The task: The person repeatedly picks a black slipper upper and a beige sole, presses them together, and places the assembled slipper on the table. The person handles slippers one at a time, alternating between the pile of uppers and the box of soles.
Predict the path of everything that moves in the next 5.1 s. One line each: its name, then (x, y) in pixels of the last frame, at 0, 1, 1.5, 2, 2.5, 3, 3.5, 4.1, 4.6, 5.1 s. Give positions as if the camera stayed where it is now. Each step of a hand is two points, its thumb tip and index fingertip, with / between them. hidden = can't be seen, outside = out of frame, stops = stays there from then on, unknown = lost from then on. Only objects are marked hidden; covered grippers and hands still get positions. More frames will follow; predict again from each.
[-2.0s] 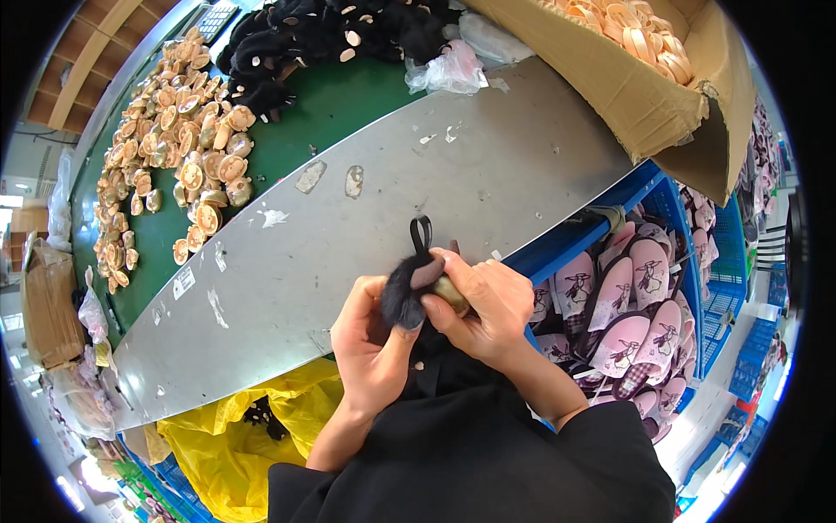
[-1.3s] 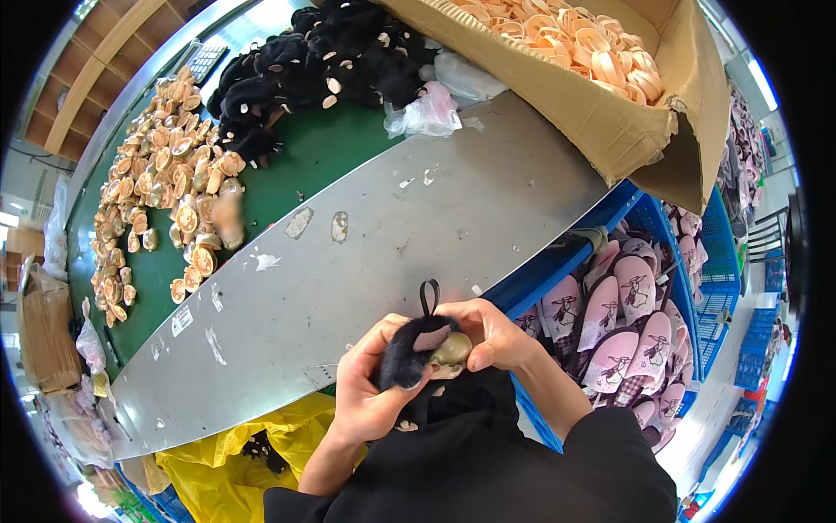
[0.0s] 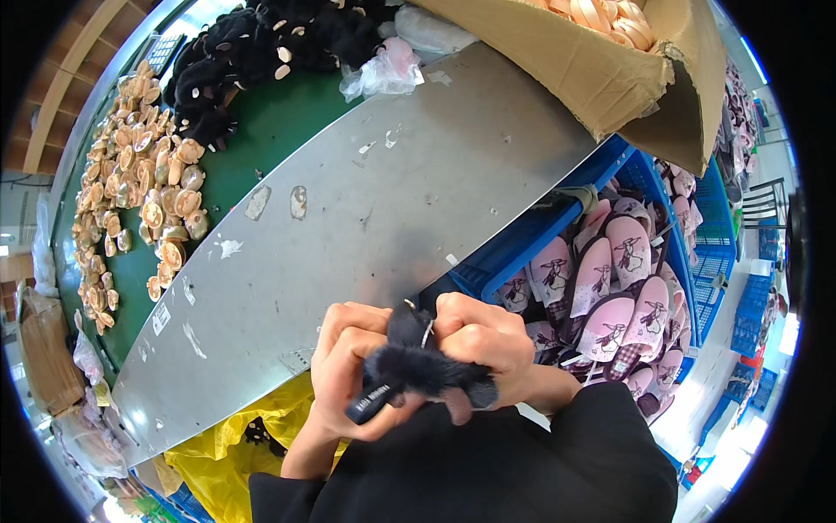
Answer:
black plush toy with loop: (418, 363) (363, 320) (386, 303) (325, 307) (316, 314) (331, 311) (327, 314) (320, 334) (331, 376) (319, 370)
beige slotted plastic cap: hidden hidden hidden hidden hidden hidden outside (342, 357) (348, 378) (345, 382)
left hand: (416, 377)/(391, 352) (382, 316)/(356, 307) (395, 337)/(378, 272) (319, 322)/(270, 267) (312, 335)/(277, 305) (326, 327)/(301, 292) (321, 329)/(299, 296) (350, 350)/(341, 317) (373, 367)/(358, 327) (351, 351)/(316, 330)
right hand: (411, 385)/(434, 363) (388, 357)/(393, 327) (413, 326)/(403, 325) outside outside (544, 13)/(562, 14) outside/(569, 3) (278, 285)/(347, 318) (267, 314)/(319, 305) (296, 298)/(341, 343)

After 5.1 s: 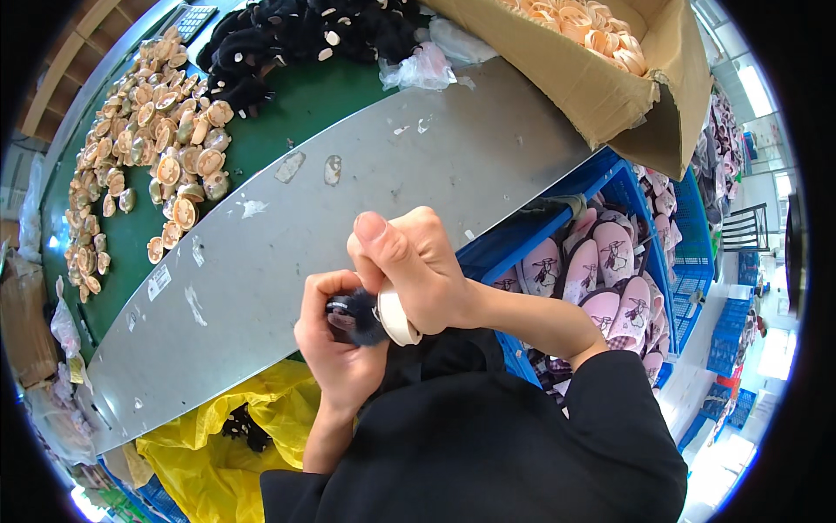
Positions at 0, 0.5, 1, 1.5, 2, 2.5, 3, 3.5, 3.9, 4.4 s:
black plush toy with loop: (358, 318) (329, 260) (334, 243) (366, 255) (322, 265) (210, 492) hidden hidden hidden hidden
beige slotted plastic cap: (397, 318) (362, 284) (363, 263) hidden hidden hidden hidden hidden hidden hidden
gold and beige plastic shell: hidden hidden hidden hidden hidden (197, 171) (211, 162) (271, 122) (463, 187) (444, 210)
bunch of black plush toys: (300, 37) (300, 37) (300, 37) (300, 37) (300, 37) (300, 37) (300, 37) (300, 37) (326, 31) (338, 60)
left hand: (381, 308)/(352, 283) (336, 283)/(338, 267) (339, 274)/(330, 279) (379, 279)/(367, 287) (342, 289)/(330, 306) (212, 507)/(191, 504) (195, 425)/(188, 417) (173, 170)/(160, 155) (292, 46)/(275, 21) (306, 88)/(298, 71)
right hand: (371, 222)/(386, 287) (356, 292)/(380, 262) (355, 271)/(394, 269) (390, 230)/(385, 222) (326, 220)/(330, 213) (233, 173)/(238, 166) (212, 170)/(212, 145) (273, 124)/(291, 121) (450, 192)/(445, 184) (434, 215)/(434, 201)

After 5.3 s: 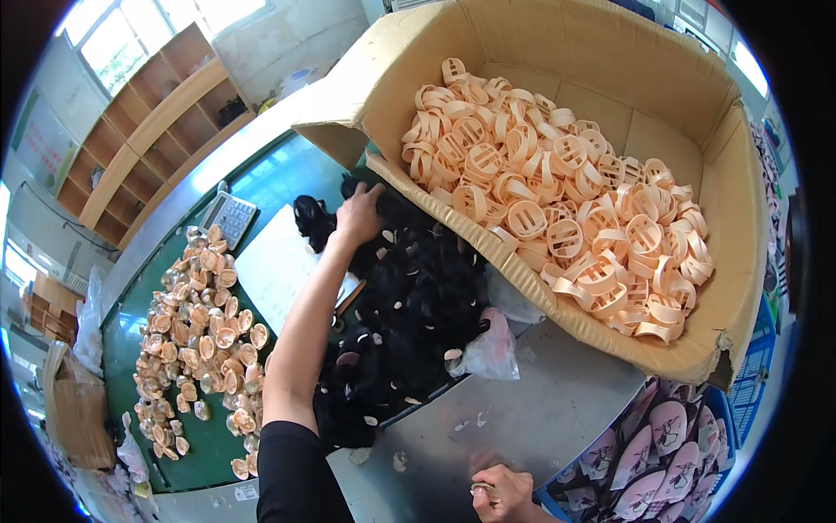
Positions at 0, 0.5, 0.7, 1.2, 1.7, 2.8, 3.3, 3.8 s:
gold and beige plastic shell: (485, 493) (481, 485) (480, 484) (484, 495) (480, 487) (499, 470) (537, 473) hidden
bunch of black plush toys: (398, 301) (390, 325) (389, 312) (399, 321) (383, 313) (388, 327) (393, 293) (393, 293)
black plush toy with loop: hidden hidden hidden hidden hidden (441, 314) (466, 408) outside
left hand: (377, 214)/(382, 188) (368, 324)/(370, 293) (349, 251)/(325, 217) (436, 225)/(416, 203) (404, 236)/(402, 217) (465, 320)/(444, 294) (454, 430)/(445, 409) outside/(389, 518)
right hand: (481, 483)/(480, 476) (474, 477)/(474, 471) (475, 476)/(475, 470) (478, 486)/(478, 480) (472, 480)/(470, 476) (487, 462)/(491, 456) (521, 464)/(517, 451) (426, 507)/(423, 493)

